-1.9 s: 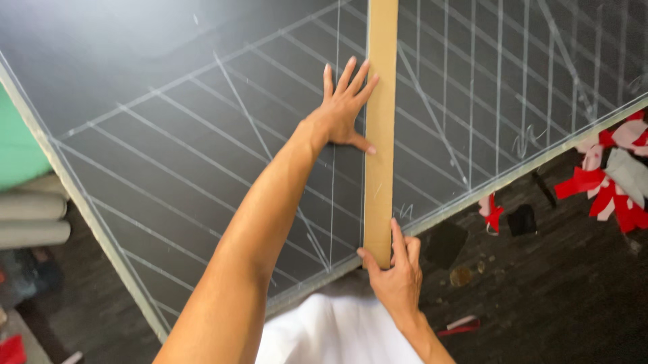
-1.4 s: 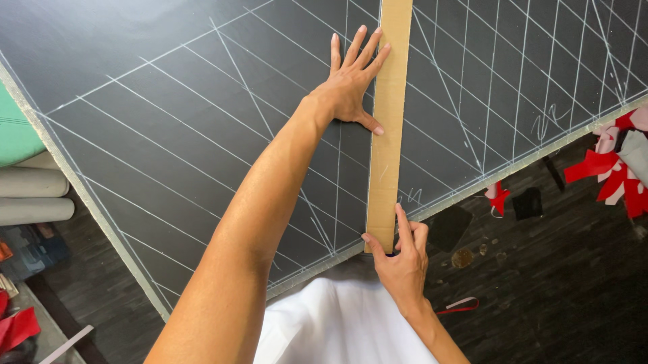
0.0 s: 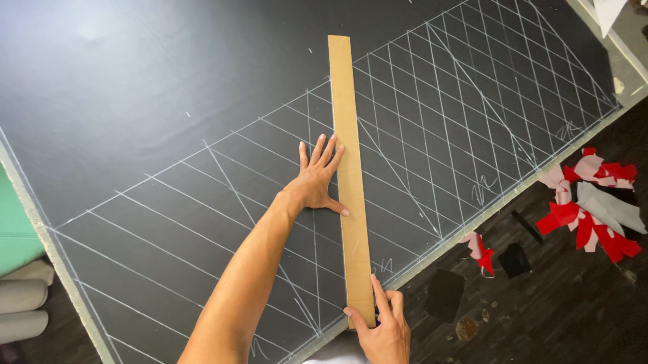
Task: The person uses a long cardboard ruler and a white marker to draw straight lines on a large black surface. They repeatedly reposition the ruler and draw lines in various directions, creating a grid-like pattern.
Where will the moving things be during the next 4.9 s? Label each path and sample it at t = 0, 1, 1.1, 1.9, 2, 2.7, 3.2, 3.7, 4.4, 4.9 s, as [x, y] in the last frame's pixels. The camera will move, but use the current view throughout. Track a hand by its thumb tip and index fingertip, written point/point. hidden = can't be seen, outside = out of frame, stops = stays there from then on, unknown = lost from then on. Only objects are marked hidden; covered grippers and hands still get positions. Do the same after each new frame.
white marker pencil: hidden hidden hidden [381, 159] [372, 148] [361, 153] [397, 296] [395, 265] stops
left hand: [346, 222]/[340, 146] [346, 223]/[342, 147] [346, 223]/[342, 146] [337, 217]/[343, 146] [337, 216]/[342, 146] [337, 219]/[343, 147] [339, 220]/[345, 149] [360, 222]/[354, 151] stops
right hand: [346, 312]/[374, 275] [347, 313]/[375, 276] [354, 309]/[381, 273] [387, 162]/[382, 154] [375, 150]/[373, 140] [367, 161]/[363, 157] [397, 317]/[394, 299] [366, 299]/[387, 268] stops

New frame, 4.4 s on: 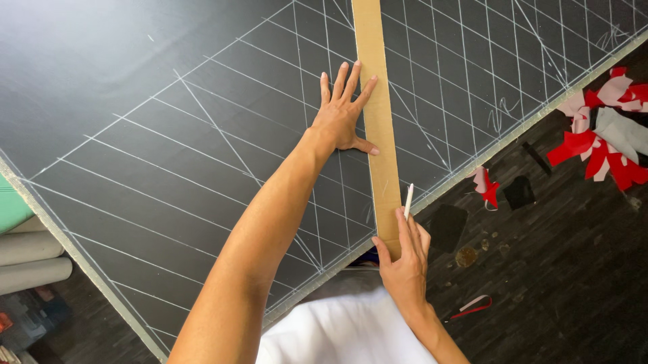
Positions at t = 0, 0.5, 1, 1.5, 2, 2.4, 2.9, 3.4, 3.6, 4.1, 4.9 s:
long cardboard ruler: [377, 105] [376, 107] [376, 107] [373, 107] [372, 107] [368, 108] [368, 107] [395, 103] [392, 114] stops
white marker pencil: [408, 205] [405, 205] [415, 190] [407, 188] [404, 190] [393, 96] [416, 239] [425, 193] stops
left hand: [373, 162]/[374, 77] [373, 162]/[373, 77] [372, 163]/[369, 77] [369, 165]/[367, 79] [367, 165]/[366, 79] [364, 166]/[362, 81] [363, 164]/[362, 80] [397, 175]/[386, 95] [392, 183]/[381, 108] stops
right hand: [375, 240]/[400, 210] [373, 239]/[398, 209] [402, 216]/[408, 197] [405, 210]/[405, 194] [408, 206]/[408, 188] [396, 102]/[393, 92] [420, 251]/[417, 233] [391, 226]/[420, 196] stops

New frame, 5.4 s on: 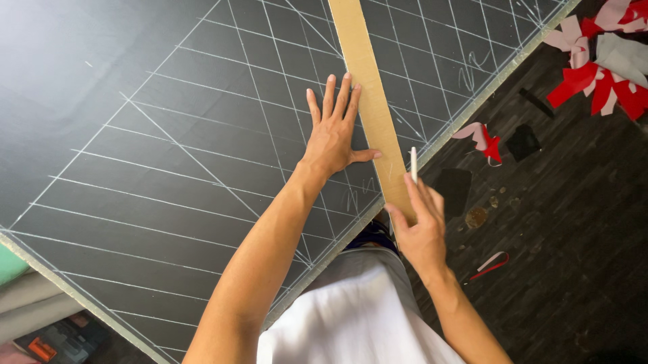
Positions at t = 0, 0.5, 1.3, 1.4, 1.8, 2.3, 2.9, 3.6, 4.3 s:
long cardboard ruler: [370, 90] [370, 91] [368, 90] [361, 90] [308, 79] [260, 112] [277, 106] [275, 100] [286, 101]
white marker pencil: [414, 168] [413, 166] [429, 188] [413, 183] [375, 177] [337, 200] [333, 203] [331, 209] [342, 213]
left hand: [381, 163]/[356, 86] [381, 164]/[358, 87] [380, 159]/[355, 86] [379, 157]/[353, 91] [288, 146]/[261, 118] [270, 122]/[227, 71] [283, 153]/[263, 60] [278, 153]/[259, 51] [284, 148]/[263, 46]
right hand: [392, 206]/[409, 174] [419, 182]/[416, 162] [401, 225]/[418, 197] [383, 225]/[406, 192] [346, 224]/[368, 185] [309, 251]/[331, 205] [314, 249]/[329, 212] [312, 252]/[327, 217] [317, 260]/[336, 221]

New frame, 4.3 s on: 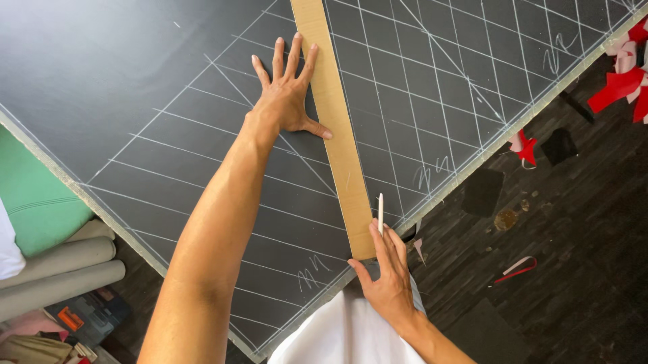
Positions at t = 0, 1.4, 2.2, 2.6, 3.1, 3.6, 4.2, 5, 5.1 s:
long cardboard ruler: [330, 99] [331, 99] [328, 91] [332, 92] [335, 97] [336, 99] [321, 100] [303, 138] [296, 139]
white marker pencil: [381, 215] [380, 216] [341, 206] [346, 208] [341, 201] [336, 206] [268, 100] [264, 108] [250, 51]
left hand: [326, 146]/[312, 45] [328, 149]/[315, 44] [326, 147]/[310, 43] [333, 150]/[319, 46] [329, 143]/[325, 70] [330, 113]/[325, 67] [318, 151]/[318, 63] [297, 189]/[306, 115] [288, 195]/[298, 110]
right hand: [351, 260]/[374, 222] [352, 261]/[372, 225] [350, 225]/[351, 202] [354, 225]/[353, 203] [345, 220]/[345, 196] [334, 219]/[334, 193] [278, 95]/[274, 94] [264, 97]/[257, 107] [253, 44]/[247, 52]

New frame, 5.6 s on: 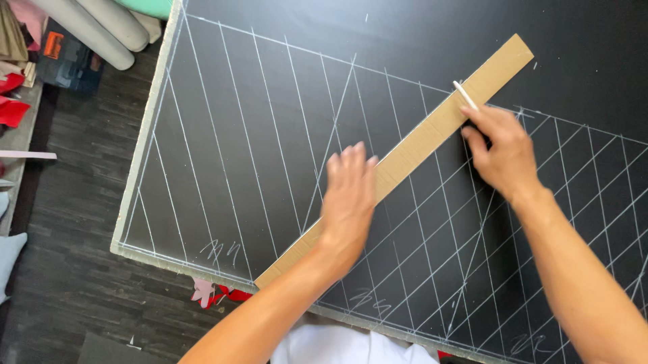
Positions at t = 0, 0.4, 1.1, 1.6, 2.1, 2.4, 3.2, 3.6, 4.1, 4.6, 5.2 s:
long cardboard ruler: [397, 165] [387, 147] [382, 139] [382, 138] [386, 134] [385, 139] [387, 139] [386, 154] [400, 142] [399, 146] [368, 158]
white marker pencil: [468, 99] [454, 75] [447, 74] [445, 73] [446, 66] [445, 65] [457, 66] [442, 90] [349, 158] [400, 111] [438, 88]
left hand: [353, 208]/[370, 158] [328, 227]/[323, 201] [329, 219]/[327, 200] [329, 221]/[335, 199] [329, 220]/[337, 197] [329, 222]/[335, 200] [409, 176]/[389, 146] [428, 186]/[409, 146] [437, 181]/[402, 171] [435, 184]/[413, 146] [418, 180]/[399, 140]
right hand: [467, 126]/[464, 105] [452, 112]/[451, 90] [446, 101]/[441, 86] [446, 100]/[441, 84] [446, 95]/[440, 78] [446, 97]/[441, 81] [452, 99]/[451, 78] [438, 95]/[435, 90] [346, 155]/[350, 158] [401, 105]/[397, 104] [419, 66]/[420, 63]

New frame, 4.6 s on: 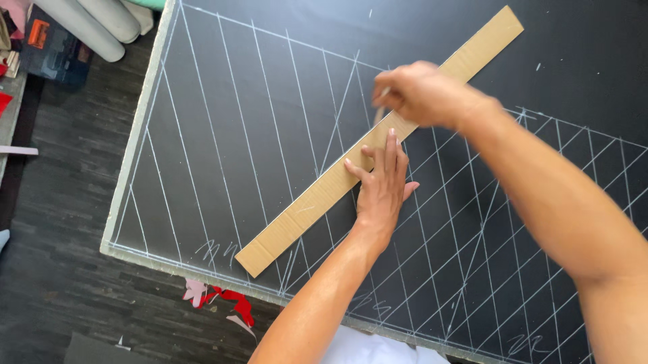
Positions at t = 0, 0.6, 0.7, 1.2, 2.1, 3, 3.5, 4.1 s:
long cardboard ruler: [380, 143] [347, 153] [350, 146] [372, 147] [357, 132] stops
white marker pencil: [382, 106] [420, 85] [427, 81] [462, 61] [441, 58] stops
left hand: [413, 183]/[393, 144] [397, 178]/[380, 137] [397, 176]/[380, 134] [337, 201]/[334, 178] [318, 191]/[315, 171] [319, 193]/[323, 172] [316, 193]/[324, 174] [347, 173]/[346, 149]
right hand: [383, 101]/[379, 99] [403, 62]/[404, 58] [398, 65]/[400, 62] [443, 101]/[452, 73] [430, 96]/[430, 71] [429, 96]/[429, 71] [428, 97]/[428, 71] [431, 100]/[436, 73]

